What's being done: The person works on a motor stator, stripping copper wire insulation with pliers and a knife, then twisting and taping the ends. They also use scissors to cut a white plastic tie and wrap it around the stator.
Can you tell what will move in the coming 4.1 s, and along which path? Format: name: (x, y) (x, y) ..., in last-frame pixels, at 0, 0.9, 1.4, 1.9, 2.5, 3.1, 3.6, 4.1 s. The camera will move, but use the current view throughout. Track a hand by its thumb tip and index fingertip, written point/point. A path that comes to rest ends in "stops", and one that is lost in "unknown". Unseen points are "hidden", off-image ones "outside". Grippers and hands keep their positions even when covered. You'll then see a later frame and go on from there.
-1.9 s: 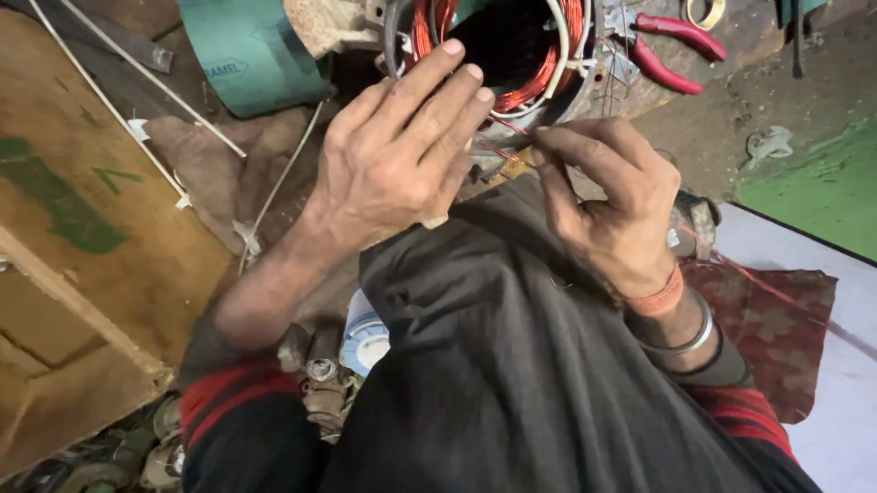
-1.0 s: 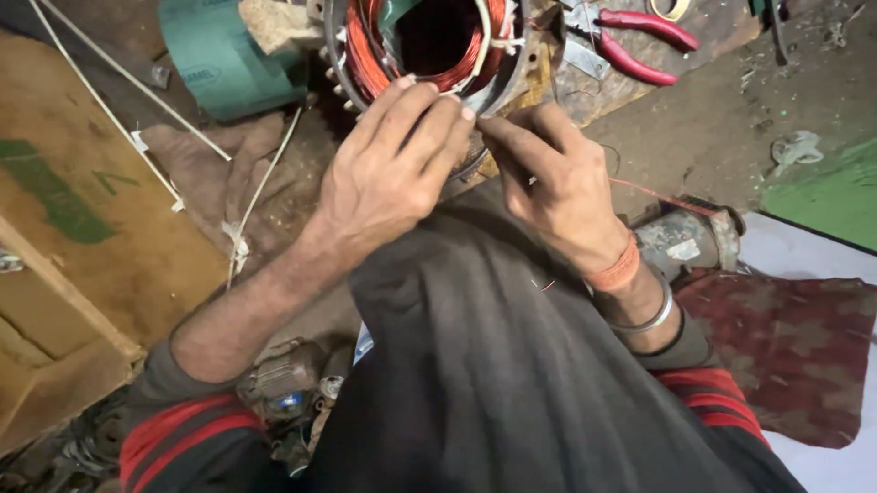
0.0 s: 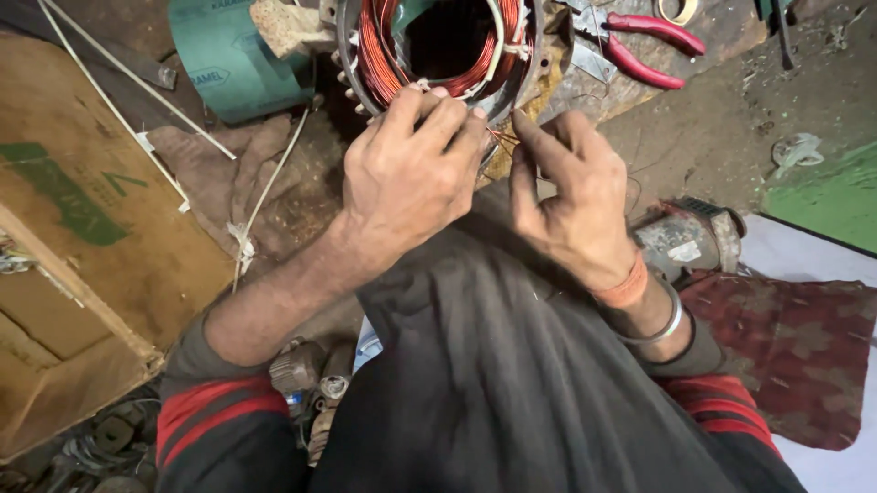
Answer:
copper wire leads: (503, 136) (507, 142) (518, 144) (534, 138) (520, 162) (498, 137) (494, 136) (487, 131)
left hand: (474, 141)/(476, 109) (470, 142)/(479, 100) (475, 134)/(475, 104) (469, 133)/(479, 93) (469, 121)/(459, 95) (474, 125)/(482, 84) (463, 132)/(474, 93) (455, 129)/(466, 95)
right hand: (523, 157)/(515, 114) (521, 150)/(525, 145) (538, 159)/(532, 142) (564, 147)/(552, 132) (525, 182)/(512, 188) (491, 134)/(489, 159) (486, 135)/(481, 156) (482, 129)/(481, 151)

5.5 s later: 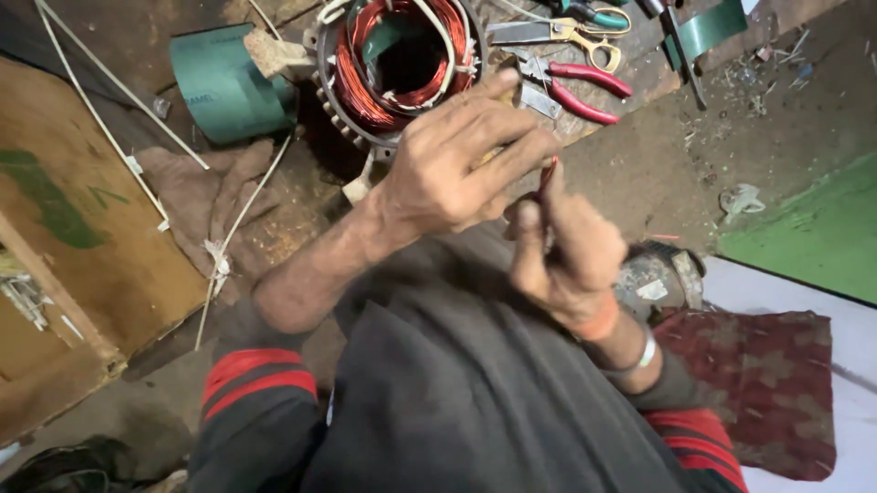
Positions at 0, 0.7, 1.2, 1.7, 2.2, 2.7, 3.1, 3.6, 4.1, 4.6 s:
copper wire leads: (548, 171) (468, 198) (549, 142) outside (570, 11) (597, 39) (565, 4) outside outside outside
left hand: (525, 160)/(548, 131) (483, 56)/(479, 33) (503, 115)/(487, 39) (461, 141)/(437, 95) outside outside outside outside outside outside
right hand: (530, 198)/(542, 162) (667, 65)/(666, 42) (508, 18)/(507, 11) outside outside unknown

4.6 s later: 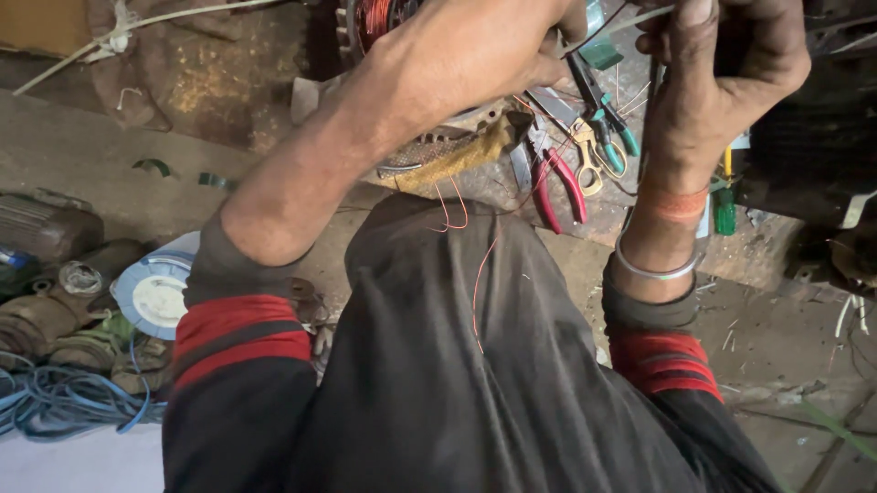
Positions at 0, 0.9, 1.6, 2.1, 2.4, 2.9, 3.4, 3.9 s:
white insulation sleeve: (637, 19) outside outside (827, 6) (864, 61) (728, 180) (642, 178) (580, 149)
copper wire leads: (582, 41) (538, 170) (518, 183) hidden hidden hidden hidden hidden
left hand: (563, 78)/(569, 31) (540, 51)/(552, 47) (515, 53)/(528, 52) (679, 125)/(717, 75) (731, 163)/(740, 132) (641, 186)/(637, 167) (574, 197)/(572, 183) (540, 173)/(540, 169)
right hand: (698, 2)/(699, 11) outside outside (769, 37)/(745, 53) (789, 167)/(767, 180) (606, 176)/(609, 169) (602, 176)/(614, 165) (601, 156)/(605, 146)

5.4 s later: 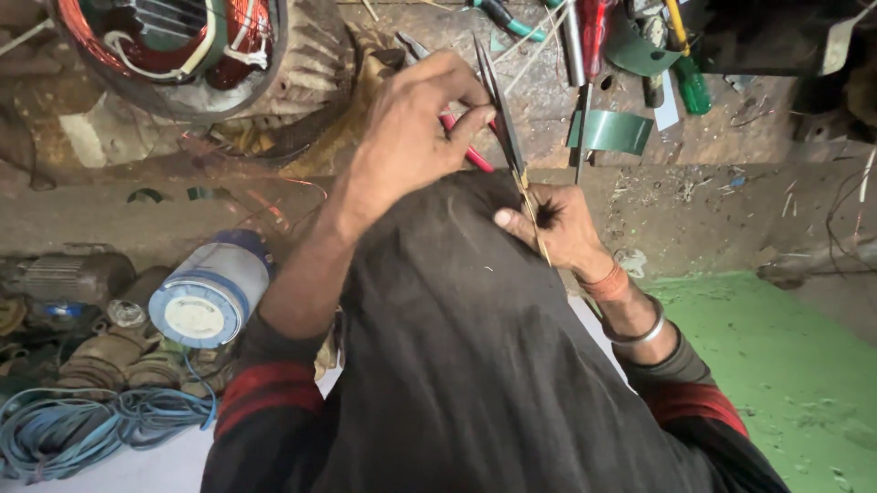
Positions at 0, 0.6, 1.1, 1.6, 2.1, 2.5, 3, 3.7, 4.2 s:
gold-handled scissors: (519, 175) (527, 175) (548, 169) (524, 102) (523, 124) stops
white insulation sleeve: (521, 68) (553, 4) (421, 105) stops
short white insulation sleeve piece: hidden (594, 60) outside outside outside outside outside outside hidden
copper wire leads: hidden hidden (252, 173) (252, 173) (252, 173) (252, 173) (213, 95) hidden hidden
left hand: (487, 114)/(478, 104) (504, 103)/(482, 109) (444, 18)/(440, 14) (438, 70)/(437, 67) (388, 183)/(355, 124) (229, 355)/(229, 318) (305, 20)/(294, 13) unknown
right hand: (499, 219)/(540, 229) (507, 216)/(545, 226) (526, 196)/(569, 205) (521, 91)/(541, 62) outside (459, 42)/outside (457, 55)/(450, 22) outside unknown

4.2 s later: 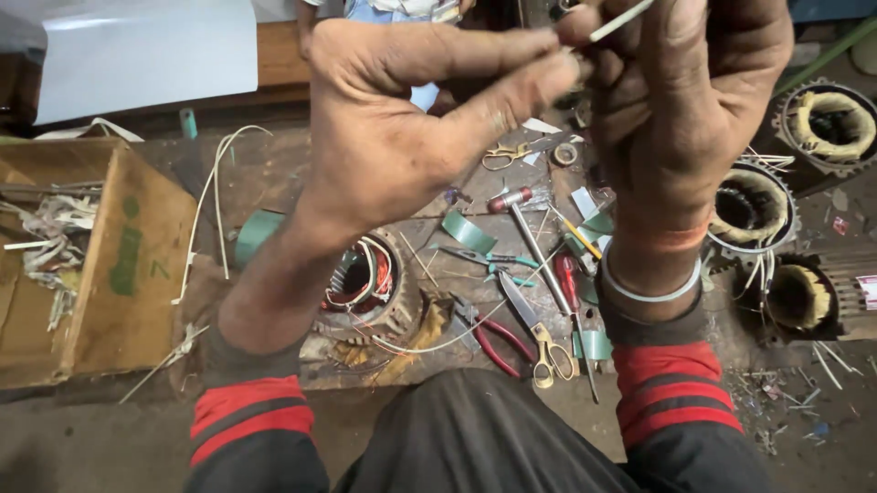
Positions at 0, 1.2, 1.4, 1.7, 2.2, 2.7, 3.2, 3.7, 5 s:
short white insulation sleeve piece: (623, 19) (726, 6) (695, 11) (670, 16) (592, 51) (501, 152) (503, 165) (499, 207) (462, 231)
copper wire leads: (569, 58) (575, 69) (579, 82) (537, 122) (500, 157) (482, 225) (435, 245) (428, 271) (334, 354)
left hand: (555, 73)/(548, 44) (570, 96)/(568, 68) (586, 95)/(582, 63) (580, 103)/(564, 36) (491, 195)/(487, 167) (482, 271)/(477, 244) (466, 252)/(469, 244) (440, 273)/(442, 269) (148, 305)/(136, 312)
right hand: outside/(660, 17) (667, 36)/(680, 15) (637, 43)/(662, 26) (616, 59)/(645, 46) (633, 52)/(611, 59) (475, 176)/(489, 175) (458, 238)/(462, 231) (438, 264)/(450, 257) (418, 281)/(422, 276)

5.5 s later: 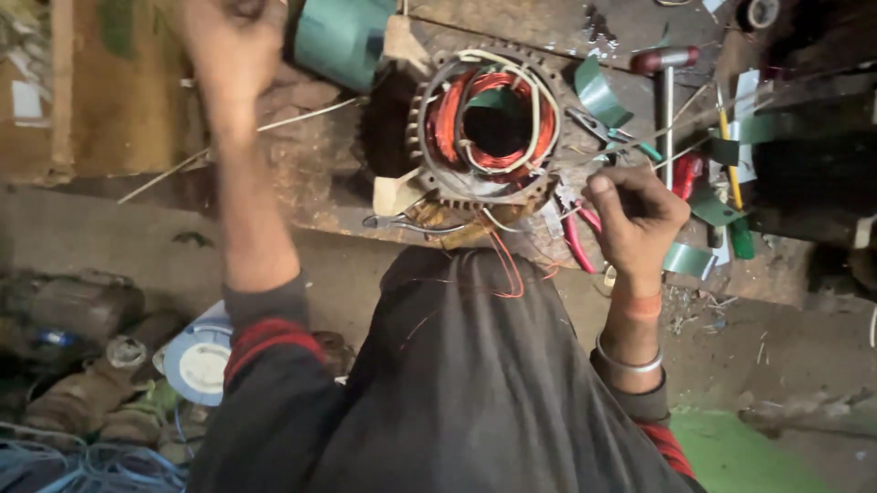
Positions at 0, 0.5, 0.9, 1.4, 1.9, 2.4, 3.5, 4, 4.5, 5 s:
short white insulation sleeve piece: (671, 157) (699, 134) (699, 134) (699, 134) (699, 134) (699, 134) (699, 134) hidden hidden hidden
long white insulation sleeve: hidden (758, 299) (832, 332) outside (828, 192) (774, 180) (829, 181) (819, 150) (797, 147) (747, 319)
left hand: outside (648, 321)/(656, 288) (682, 368)/(701, 356) (631, 244)/(631, 198) (586, 164)/(586, 127) (585, 151)/(588, 140) (556, 166)/(572, 146) (554, 164)/(568, 140) (597, 179)/(605, 125) (617, 265)/(624, 250)
right hand: (599, 177)/(602, 177) (725, 273)/(698, 215) (817, 380)/(824, 341) outside (706, 141)/(763, 106) (655, 142)/(723, 119) (670, 153)/(693, 104) (765, 113)/(726, 112) (794, 109)/(760, 145) (631, 265)/(611, 264)

